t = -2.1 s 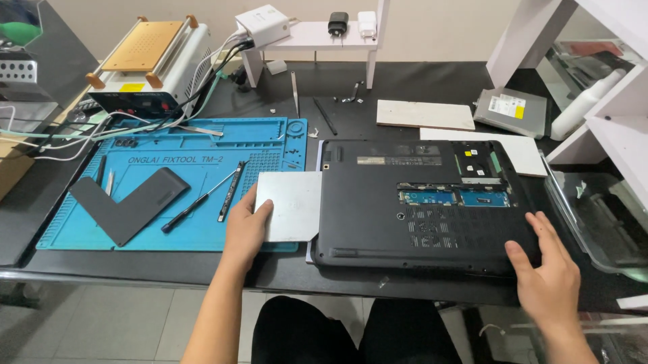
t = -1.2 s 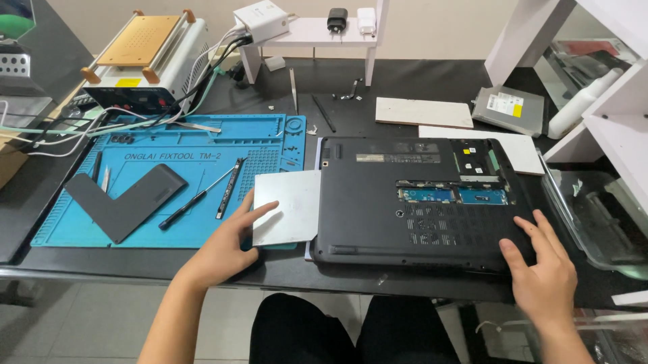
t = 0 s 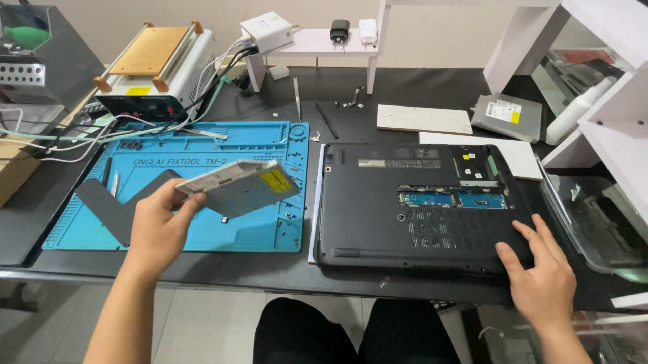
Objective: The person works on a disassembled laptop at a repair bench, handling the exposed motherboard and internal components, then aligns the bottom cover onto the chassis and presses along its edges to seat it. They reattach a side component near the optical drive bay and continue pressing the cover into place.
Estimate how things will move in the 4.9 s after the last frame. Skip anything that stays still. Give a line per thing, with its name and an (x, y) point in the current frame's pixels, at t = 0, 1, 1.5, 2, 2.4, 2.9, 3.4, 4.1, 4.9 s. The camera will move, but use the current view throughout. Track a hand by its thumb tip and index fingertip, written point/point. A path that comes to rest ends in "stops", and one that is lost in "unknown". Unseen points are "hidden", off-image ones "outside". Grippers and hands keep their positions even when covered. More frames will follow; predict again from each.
silver optical drive: (241, 187) (279, 204) (279, 200) (285, 200) (291, 204) (298, 208) (305, 208) (309, 207) (317, 205)
left hand: (202, 197)/(202, 192) (248, 174)/(259, 180) (253, 171)/(263, 177) (267, 172)/(270, 173) (274, 184)/(268, 174) (287, 188)/(273, 173) (295, 194)/(277, 184) (290, 220)/(281, 200) (310, 227)/(308, 215)

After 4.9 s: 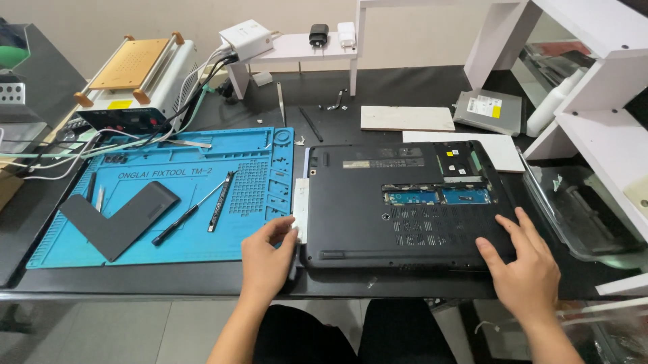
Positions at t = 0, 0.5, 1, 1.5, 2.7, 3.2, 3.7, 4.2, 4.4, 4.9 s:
thin black drive bezel strip: (221, 201) (221, 201) (221, 201) (221, 201) (221, 201) (221, 201) (221, 201) (221, 201) (221, 197) (256, 201)
left hand: (294, 231)/(292, 220) (319, 231)/(307, 213) (321, 237)/(310, 215) (318, 239)/(303, 208) (327, 256)/(311, 213) (322, 244)/(307, 215) (327, 253)/(311, 215) (230, 214)/(221, 203) (220, 217)/(208, 212) (247, 213)/(250, 202)

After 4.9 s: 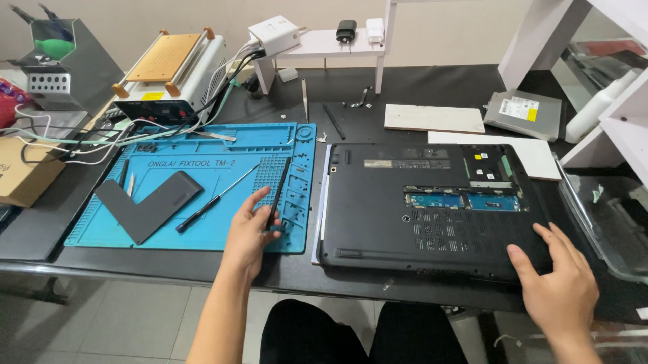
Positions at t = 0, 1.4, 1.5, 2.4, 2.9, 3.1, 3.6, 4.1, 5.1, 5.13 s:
thin black drive bezel strip: (277, 194) (313, 199) (313, 199) (313, 197) (315, 200) (315, 201) (311, 201) (312, 202) (263, 179) (258, 182)
left hand: (268, 206)/(272, 195) (324, 214)/(319, 202) (323, 213)/(318, 202) (319, 214)/(315, 200) (318, 222)/(317, 206) (320, 222)/(317, 205) (319, 224)/(317, 208) (320, 225)/(320, 209) (284, 205)/(279, 194) (285, 207)/(278, 193)

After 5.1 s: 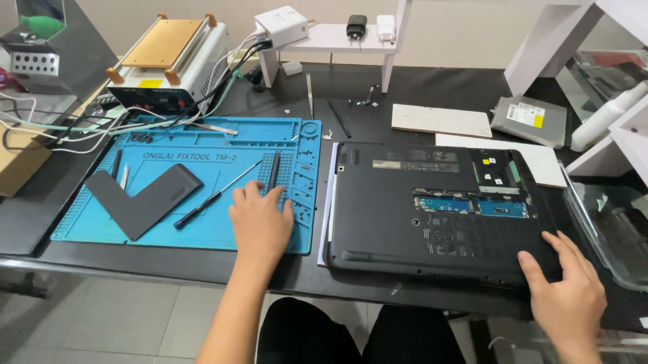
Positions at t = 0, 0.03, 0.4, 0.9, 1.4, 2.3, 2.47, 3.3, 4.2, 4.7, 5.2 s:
left hand: (290, 203)/(285, 191) (291, 204)/(284, 190) (332, 186)/(328, 194) (334, 182)/(329, 176) (331, 189)/(330, 179) (332, 178)/(329, 185) (331, 179)/(329, 184) (328, 247)/(328, 212) (326, 258)/(330, 218) (324, 240)/(330, 221) (321, 239)/(328, 226)

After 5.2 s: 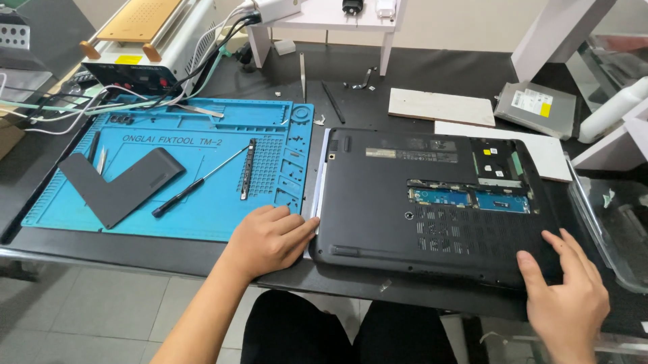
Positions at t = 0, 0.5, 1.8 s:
left hand: (308, 232)/(315, 219) (306, 237)/(314, 223) (320, 191)/(313, 194)

